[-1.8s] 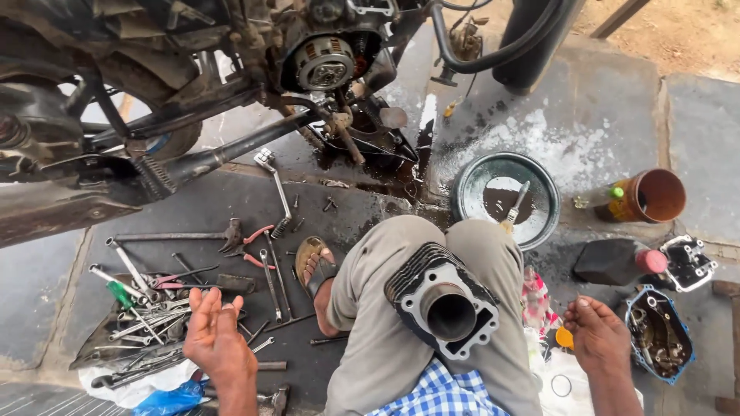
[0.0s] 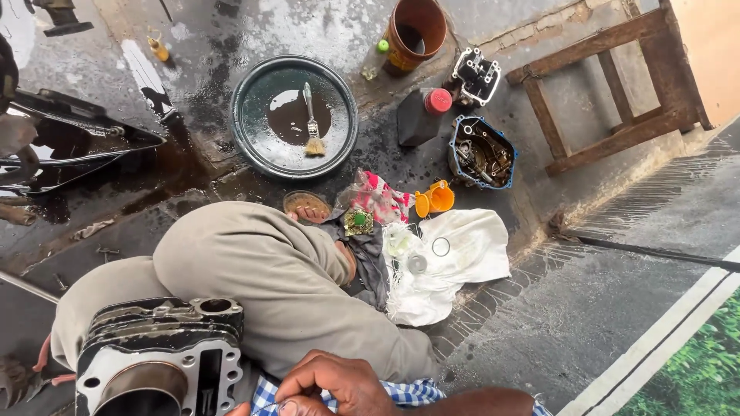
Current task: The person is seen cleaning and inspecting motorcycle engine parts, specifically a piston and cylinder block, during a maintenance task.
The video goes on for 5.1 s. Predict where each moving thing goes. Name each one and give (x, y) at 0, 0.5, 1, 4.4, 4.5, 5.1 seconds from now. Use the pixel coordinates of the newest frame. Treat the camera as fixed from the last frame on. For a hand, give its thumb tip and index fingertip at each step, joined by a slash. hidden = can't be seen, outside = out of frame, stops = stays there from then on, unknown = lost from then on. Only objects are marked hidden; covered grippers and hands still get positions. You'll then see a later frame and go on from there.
silver piston: (416, 265) (416, 265) hidden hidden hidden (265, 412)
thin dark piston ring: hidden hidden hidden hidden (376, 271) outside
right hand: (290, 405)/(289, 396) (305, 395)/(296, 391) (408, 275)/(426, 261) (402, 239)/(398, 230) (389, 253)/(375, 243) (254, 402)/(246, 385)

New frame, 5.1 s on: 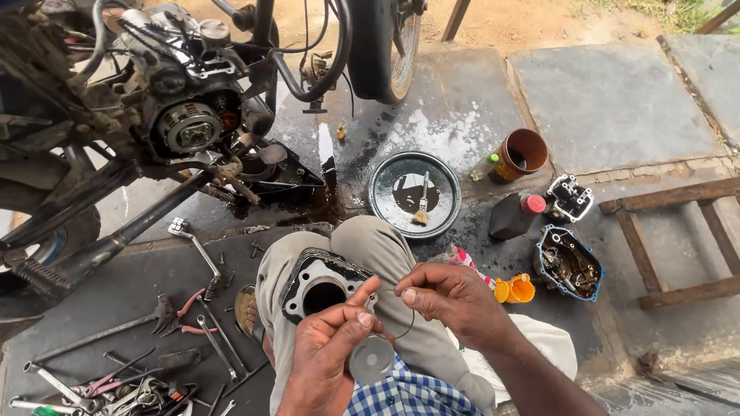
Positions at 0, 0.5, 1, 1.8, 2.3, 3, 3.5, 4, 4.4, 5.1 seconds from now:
silver piston: (371, 359) (358, 332) (362, 305) (359, 308) (364, 305) (364, 311) (361, 317) (358, 319) (359, 320) (359, 309)
thin dark piston ring: (391, 314) (390, 320) (368, 304) (364, 307) (367, 305) (365, 310) (363, 314) (361, 316) (361, 316) (363, 308)
left hand: (366, 317)/(377, 328) (332, 295)/(353, 299) (337, 292)/(345, 274) (341, 299)/(342, 277) (342, 295)/(348, 278) (338, 290)/(350, 277) (338, 288)/(357, 282) (337, 288)/(358, 283) (337, 289)/(358, 282) (327, 284)/(353, 273)
right hand: (409, 297)/(399, 293) (412, 300)/(406, 302) (392, 300)/(384, 296) (386, 300)/(385, 289) (395, 293)/(385, 283) (397, 309)/(384, 284) (397, 329)/(387, 300) (396, 333)/(388, 307) (396, 334)/(388, 310) (390, 337)/(391, 297)

